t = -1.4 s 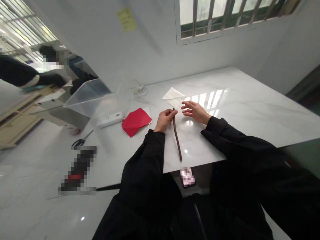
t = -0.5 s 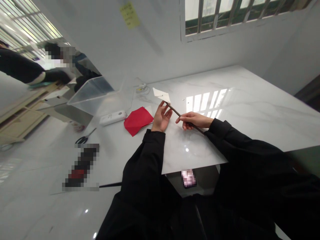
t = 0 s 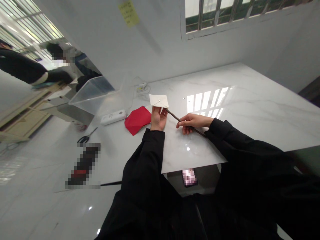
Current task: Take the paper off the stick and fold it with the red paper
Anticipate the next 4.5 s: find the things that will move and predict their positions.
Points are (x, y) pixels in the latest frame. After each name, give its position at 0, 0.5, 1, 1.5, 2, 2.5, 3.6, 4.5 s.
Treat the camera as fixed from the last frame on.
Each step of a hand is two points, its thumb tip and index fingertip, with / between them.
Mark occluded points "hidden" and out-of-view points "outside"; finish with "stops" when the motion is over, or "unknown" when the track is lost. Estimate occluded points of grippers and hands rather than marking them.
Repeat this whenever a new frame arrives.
cream white paper: (159, 101) (163, 103) (169, 105) (170, 106) (170, 106) (174, 100) (174, 101) (174, 103)
brown wooden stick: (185, 124) (187, 128) (190, 137) (189, 138) (186, 140) (174, 138) stops
small metal pin: (159, 101) (163, 103) (169, 105) (171, 106) (171, 106) (175, 101) (174, 102) (176, 104)
left hand: (160, 103)/(159, 102) (163, 103)/(163, 102) (167, 103)/(168, 104) (170, 105)/(171, 104) (170, 106)/(171, 103) (170, 106)/(167, 104) (173, 104)/(171, 101) (175, 106)/(173, 103)
right hand: (178, 126)/(177, 129) (177, 113)/(177, 120) (179, 105)/(177, 113) (176, 111)/(176, 110) (176, 111)/(176, 111) (178, 106)/(181, 106) (179, 104)/(181, 106) (176, 109)/(178, 105)

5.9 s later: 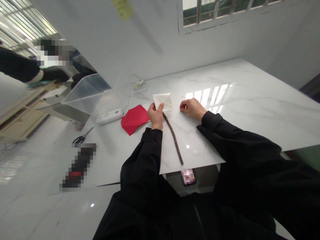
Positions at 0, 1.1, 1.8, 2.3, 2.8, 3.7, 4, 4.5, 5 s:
cream white paper: (163, 102) (162, 103) (163, 101) (173, 99) (175, 97) (174, 95) (174, 96) (175, 98) (174, 101)
small metal pin: (181, 107) (186, 102) (183, 101) hidden hidden hidden hidden hidden hidden
left hand: (163, 102)/(161, 102) (162, 103)/(160, 102) (163, 102)/(161, 101) (177, 105)/(169, 98) (173, 105)/(156, 92) (172, 103)/(169, 97) (176, 107)/(169, 96) (170, 108)/(170, 97) (174, 107)/(170, 97)
right hand: (183, 109)/(181, 109) (188, 103)/(186, 103) (184, 102)/(184, 103) (175, 107)/(177, 95) (178, 100)/(178, 95) (179, 99)/(181, 87) (184, 93)/(187, 79) (182, 98)/(178, 94) (185, 102)/(178, 95)

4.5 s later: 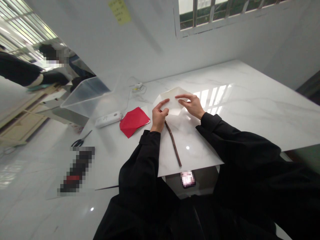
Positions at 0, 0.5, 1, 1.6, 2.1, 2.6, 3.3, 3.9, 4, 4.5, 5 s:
cream white paper: (173, 101) (172, 103) (173, 103) (173, 101) (168, 106) (116, 98) (132, 119) (132, 117) stops
left hand: (169, 110)/(169, 100) (172, 109)/(169, 99) (171, 109)/(170, 102) (168, 105)/(163, 98) (167, 107)/(169, 102) (119, 106)/(114, 89) (146, 124)/(143, 115) (144, 121)/(141, 111) (142, 122)/(139, 109) (135, 125)/(139, 115) (134, 124)/(134, 119)
right hand: (180, 100)/(176, 97) (184, 103)/(177, 97) (183, 100)/(179, 94) (183, 96)/(181, 93) (179, 101)/(177, 95) (176, 106)/(173, 102) (176, 112)/(173, 112) stops

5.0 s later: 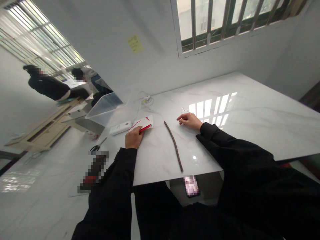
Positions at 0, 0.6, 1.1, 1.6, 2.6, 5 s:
cream white paper: (142, 124) (169, 112) (174, 118) (172, 120) (170, 119) (168, 118)
red-topped paper stack: (142, 127) (168, 119) (173, 121) (171, 122) stops
left hand: (143, 132)/(143, 127) (161, 117)/(159, 113) (168, 119)/(166, 114) (163, 116)/(165, 117) (159, 115)/(164, 116) (152, 115)/(159, 114)
right hand: (180, 121)/(178, 121) (188, 101)/(177, 113) (179, 118)/(178, 116) (177, 119)/(176, 116) (175, 120)/(176, 122) (176, 116)/(176, 120)

